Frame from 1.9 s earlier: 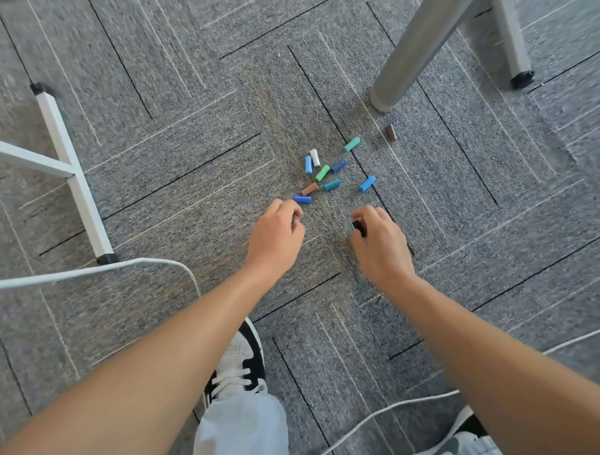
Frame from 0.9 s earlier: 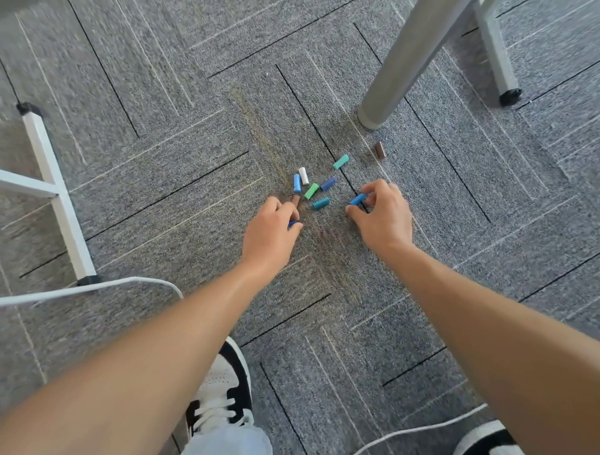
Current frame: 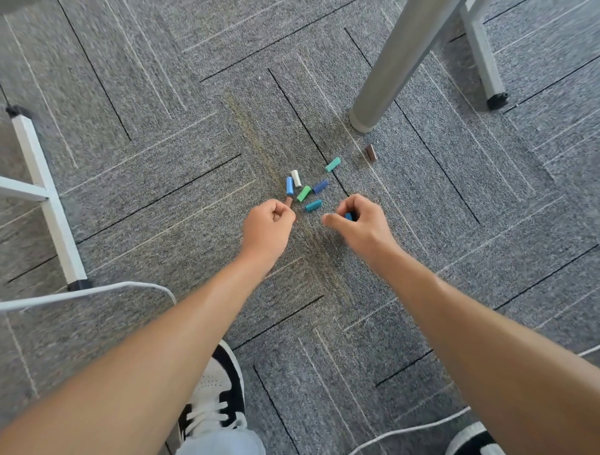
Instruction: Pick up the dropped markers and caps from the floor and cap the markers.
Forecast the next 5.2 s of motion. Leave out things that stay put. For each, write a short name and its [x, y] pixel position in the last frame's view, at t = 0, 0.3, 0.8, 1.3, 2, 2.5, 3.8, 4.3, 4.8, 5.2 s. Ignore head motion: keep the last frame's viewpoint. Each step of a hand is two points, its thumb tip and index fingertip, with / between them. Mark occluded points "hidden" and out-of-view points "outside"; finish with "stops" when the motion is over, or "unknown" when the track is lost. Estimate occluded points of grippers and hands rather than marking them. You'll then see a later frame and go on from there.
dark teal marker cap: [313, 205] [313, 205] [312, 208] [335, 201] [343, 197] hidden hidden hidden hidden hidden
light blue marker cap: [290, 185] [290, 185] [290, 185] [290, 185] [290, 185] [291, 184] [289, 217] [284, 209] hidden hidden
navy blue marker cap: [321, 187] [321, 187] [321, 187] [321, 187] [321, 187] [311, 176] [331, 209] [352, 196] [349, 162] [347, 167]
green marker cap: [304, 193] [304, 193] [304, 193] [304, 193] [304, 193] [304, 193] [304, 193] [300, 195] [297, 195] [290, 211]
left hand: [289, 213]/[294, 216] [296, 209]/[286, 193] [280, 199]/[282, 199] [294, 188]/[293, 202] [292, 207]/[284, 189] [297, 192]/[290, 176] [290, 214]/[295, 203] [301, 200]/[294, 206] [299, 192]/[286, 190] [299, 204]/[289, 204]
right hand: [324, 218]/[337, 216] [321, 209]/[333, 198] [307, 213]/[312, 201] [325, 204]/[327, 199] [314, 198]/[327, 192] [314, 189]/[319, 163] [336, 211]/[326, 207] [323, 193]/[337, 207] [321, 167]/[342, 148] [322, 168]/[339, 161]

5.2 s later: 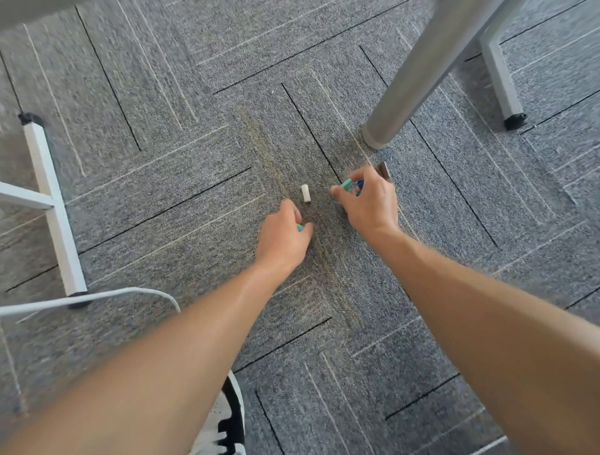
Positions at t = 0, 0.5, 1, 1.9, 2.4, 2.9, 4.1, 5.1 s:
navy blue marker cap: [360, 184] [374, 202] [381, 205] hidden hidden hidden hidden hidden
mint green marker cap: [347, 185] [366, 200] [374, 202] [402, 175] [473, 248] hidden hidden hidden
white marker cap: [306, 193] [306, 193] [307, 199] [330, 198] [332, 248] hidden hidden hidden
dark brown marker cap: [384, 171] [384, 171] [384, 171] [386, 167] [440, 226] hidden hidden hidden
left hand: [309, 220]/[299, 221] [304, 197]/[302, 200] [312, 207]/[306, 194] [339, 202]/[327, 192] [352, 250]/[325, 245] unknown
right hand: [334, 184]/[352, 178] [356, 202]/[367, 196] [363, 201]/[361, 197] [385, 168]/[391, 166] [432, 234]/[444, 241] unknown

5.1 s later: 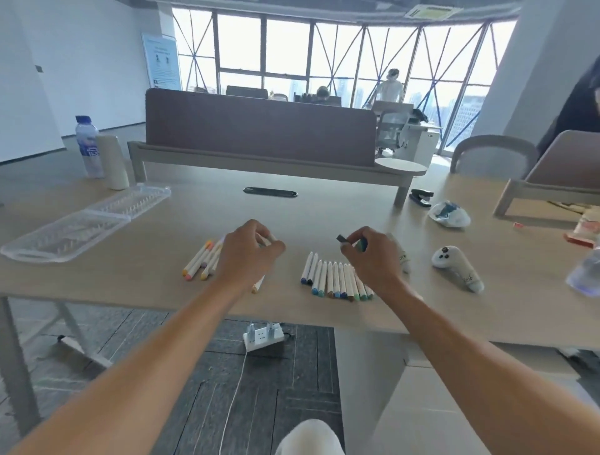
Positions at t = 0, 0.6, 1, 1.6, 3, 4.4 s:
dark brown marker cap: [341, 239] [328, 235] [327, 241] hidden [327, 241] [327, 241]
left hand: [281, 241]/[272, 237] [315, 239]/[314, 228] [312, 239]/[318, 229] [340, 253]/[335, 237] [335, 295]/[332, 269] [320, 312]/[301, 295]
right hand: [345, 242]/[348, 243] [331, 237]/[334, 236] [331, 240]/[331, 235] [366, 262]/[363, 255] [370, 303]/[373, 284] [325, 295]/[310, 287]

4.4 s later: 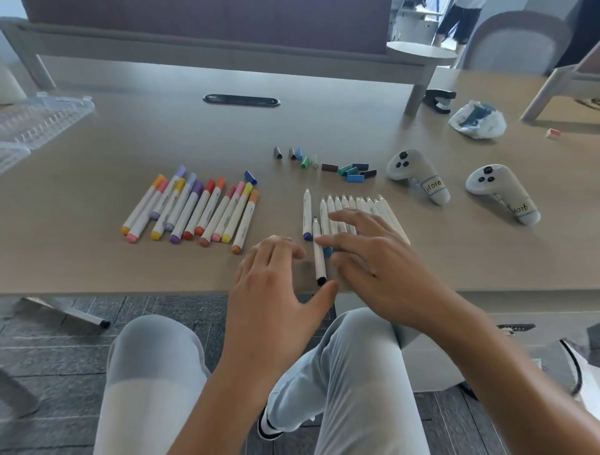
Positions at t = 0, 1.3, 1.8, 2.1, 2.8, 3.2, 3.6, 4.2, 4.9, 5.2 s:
black marker cap: [369, 174] [369, 174] [369, 174] [367, 174] [384, 161] [371, 179] [320, 181] [387, 171] [388, 211] [373, 212]
white marker with black end: [319, 251] [344, 214] [332, 169] [334, 164] [344, 185] [332, 196] [299, 203] [372, 208] [404, 238] [384, 241]
left hand: [337, 281]/[306, 255] [340, 231]/[336, 227] [338, 178]/[334, 169] [336, 165]/[338, 163] [344, 186]/[352, 170] [332, 195]/[339, 180] [298, 204]/[310, 193] [356, 200]/[368, 198] [309, 207]/[302, 190] [308, 207]/[301, 190]
right hand: [341, 253]/[316, 240] [353, 187]/[348, 203] [377, 162]/[372, 158] [373, 169]/[364, 169] [395, 166]/[386, 156] [380, 179]/[369, 167] [329, 179]/[330, 170] [396, 174]/[393, 162] [404, 198]/[401, 189] [404, 204]/[399, 198]

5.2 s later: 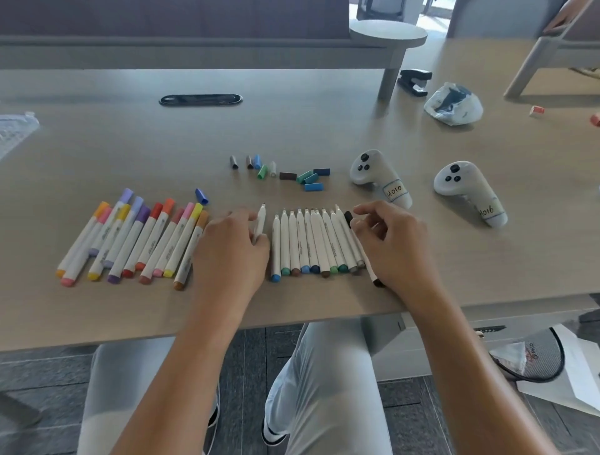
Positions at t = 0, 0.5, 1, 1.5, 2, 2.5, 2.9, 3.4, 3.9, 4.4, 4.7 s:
navy blue marker cap: [322, 172] [322, 172] [322, 172] [322, 172] [322, 172] [322, 172] [321, 171] [321, 170] [314, 156] [316, 162] [291, 183]
white marker with navy end: [310, 242] [310, 242] [310, 242] [304, 229] [308, 193] [233, 196] [204, 171] [257, 174] [259, 176] [274, 207] [267, 220]
left hand: [258, 229]/[251, 210] [231, 219]/[245, 214] [286, 227]/[285, 215] [309, 230]/[294, 234] [301, 206]/[301, 209] [231, 197]/[236, 196] [201, 173]/[206, 169] [254, 176]/[259, 171] [255, 177]/[263, 173] [266, 222]/[271, 209] [259, 234]/[263, 221]
right hand: [359, 217]/[356, 211] [338, 223]/[338, 216] [343, 222]/[346, 216] [362, 220]/[358, 219] [347, 226]/[348, 220] [327, 197]/[325, 195] [323, 166]/[316, 164] [329, 166]/[325, 164] [320, 154]/[311, 150] [322, 165]/[315, 151] [302, 184]/[293, 171]

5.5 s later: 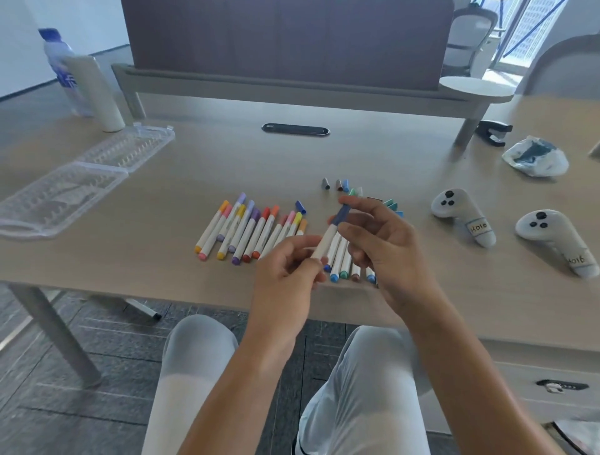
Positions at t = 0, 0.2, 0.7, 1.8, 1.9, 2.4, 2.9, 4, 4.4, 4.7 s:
royal blue marker cap: [301, 207] [301, 207] [301, 207] [301, 207] [301, 207] [301, 207] [301, 207] [326, 183] [361, 193] [368, 205]
navy blue marker cap: [341, 215] [339, 214] [337, 207] [438, 210] [443, 226] [417, 242] hidden hidden hidden hidden
white marker with navy end: [325, 241] [323, 242] [320, 238] [436, 250] [445, 263] [428, 274] hidden hidden hidden hidden
white marker with royal blue end: [344, 236] [344, 236] [344, 236] [344, 236] [349, 233] [350, 223] [310, 210] [289, 204] [339, 231] [351, 246]
left hand: [317, 258]/[325, 240] [316, 261]/[325, 241] [309, 258]/[324, 236] [340, 236]/[345, 220] [332, 238]/[339, 223] [335, 231]/[334, 221] [306, 217]/[313, 207] [292, 215]/[300, 198] [335, 240]/[349, 222] [345, 252]/[359, 233]
right hand: [343, 226]/[341, 202] [342, 226]/[341, 202] [336, 216]/[341, 196] [435, 219]/[433, 199] [439, 232]/[436, 212] [425, 245]/[429, 228] [363, 219]/[359, 213] [323, 171]/[318, 172] [365, 177]/[360, 179] [371, 190]/[368, 191]

